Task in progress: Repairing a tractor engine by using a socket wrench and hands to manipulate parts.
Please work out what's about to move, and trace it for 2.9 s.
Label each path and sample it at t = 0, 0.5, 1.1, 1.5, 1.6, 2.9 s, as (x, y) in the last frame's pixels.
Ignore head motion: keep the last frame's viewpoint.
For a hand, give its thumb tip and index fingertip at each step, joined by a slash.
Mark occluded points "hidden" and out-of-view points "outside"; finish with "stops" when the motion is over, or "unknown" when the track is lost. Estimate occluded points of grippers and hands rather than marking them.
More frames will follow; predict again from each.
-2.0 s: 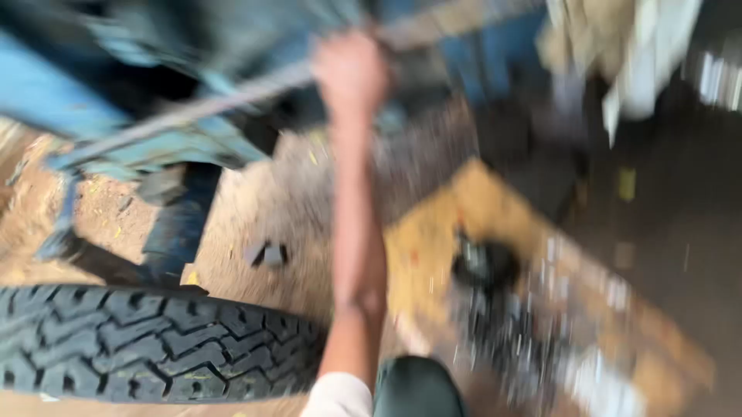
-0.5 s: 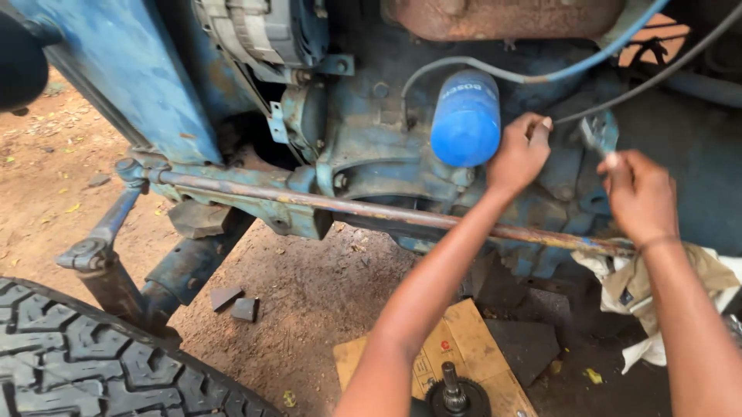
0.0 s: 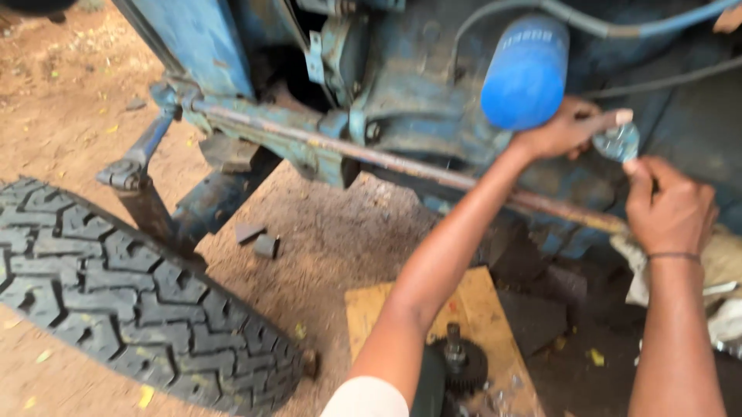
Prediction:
chrome ratchet socket wrench: (626, 156) (611, 162) (576, 185) (600, 167) (581, 179) (584, 183)
left hand: (623, 114)/(595, 136) (605, 127)/(605, 135) (599, 146)/(601, 143) (599, 130)/(604, 130) (601, 138)/(602, 136) (607, 143)/(594, 149)
right hand: (625, 173)/(631, 174) (609, 165)/(617, 161) (573, 187)/(583, 190) (593, 175)/(596, 181) (579, 178)/(578, 184) (565, 187)/(573, 201)

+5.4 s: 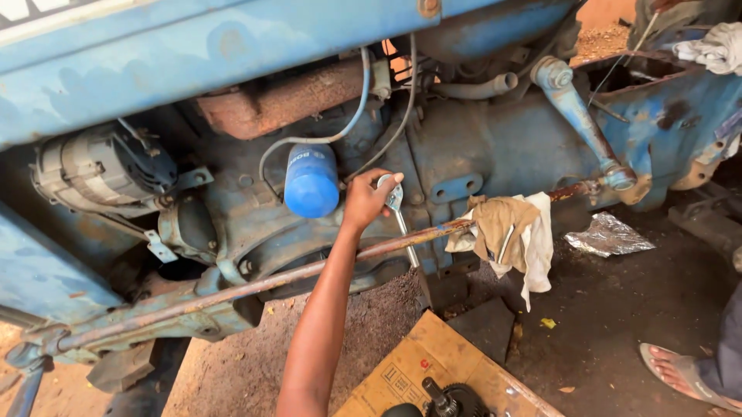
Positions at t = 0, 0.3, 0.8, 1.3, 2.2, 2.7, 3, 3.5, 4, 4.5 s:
chrome ratchet socket wrench: (401, 220) (400, 216) (398, 223) (394, 200) hidden hidden (406, 159) (410, 173) (414, 166) (413, 161)
left hand: (402, 178)/(399, 181) (402, 178)/(397, 181) (400, 181)/(395, 184) (390, 160)/(386, 164) (343, 226)/(350, 224) (357, 227)/(362, 233) (346, 237)/(351, 244) (347, 241)/(343, 260) (356, 235)/(351, 241) (396, 179)/(396, 174)

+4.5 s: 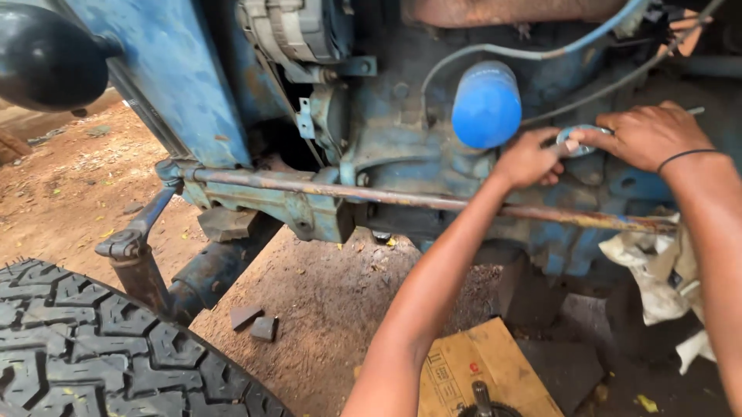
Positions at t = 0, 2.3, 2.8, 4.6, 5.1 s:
chrome ratchet socket wrench: (609, 134) (619, 129) (593, 118) outside outside
left hand: (578, 148)/(573, 146) (571, 197)/(539, 224) (576, 194)/(546, 216) unknown
right hand: (580, 154)/(602, 147) (612, 125)/(624, 130) (624, 94)/(626, 85) outside outside

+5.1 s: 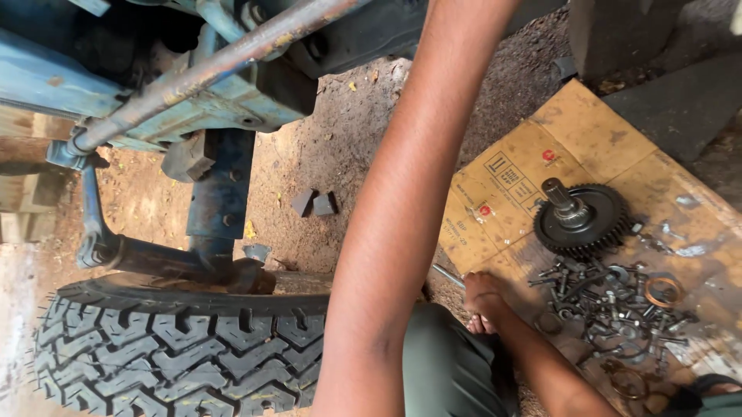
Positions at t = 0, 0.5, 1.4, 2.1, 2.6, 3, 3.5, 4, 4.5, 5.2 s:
chrome ratchet socket wrench: (457, 281) (483, 251) outside outside outside outside outside outside outside outside
right hand: (473, 293)/(476, 281) (488, 268)/(482, 259) outside outside outside outside outside outside outside outside

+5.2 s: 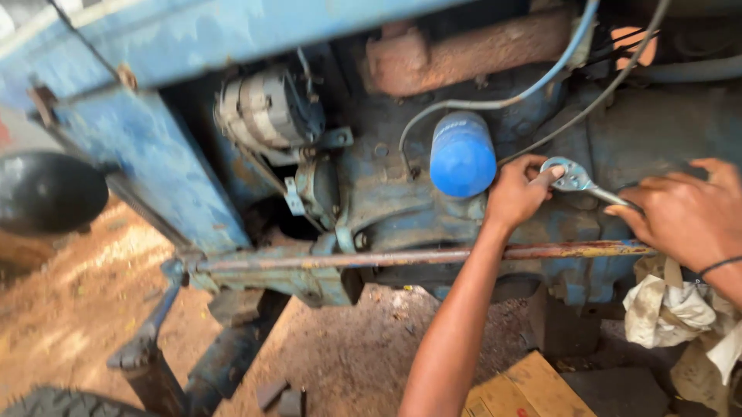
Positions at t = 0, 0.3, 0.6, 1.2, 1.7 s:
chrome ratchet socket wrench: (598, 192) (587, 147) (595, 176) (590, 165) (597, 170)
left hand: (558, 166)/(547, 161) (562, 168)/(552, 165) (556, 172)/(548, 170) (544, 177)/(539, 176) (542, 170)/(540, 171)
right hand: (622, 193)/(629, 187) (625, 135)/(625, 135) (624, 199)/(633, 191) (624, 174)/(622, 172) (637, 180)/(636, 181)

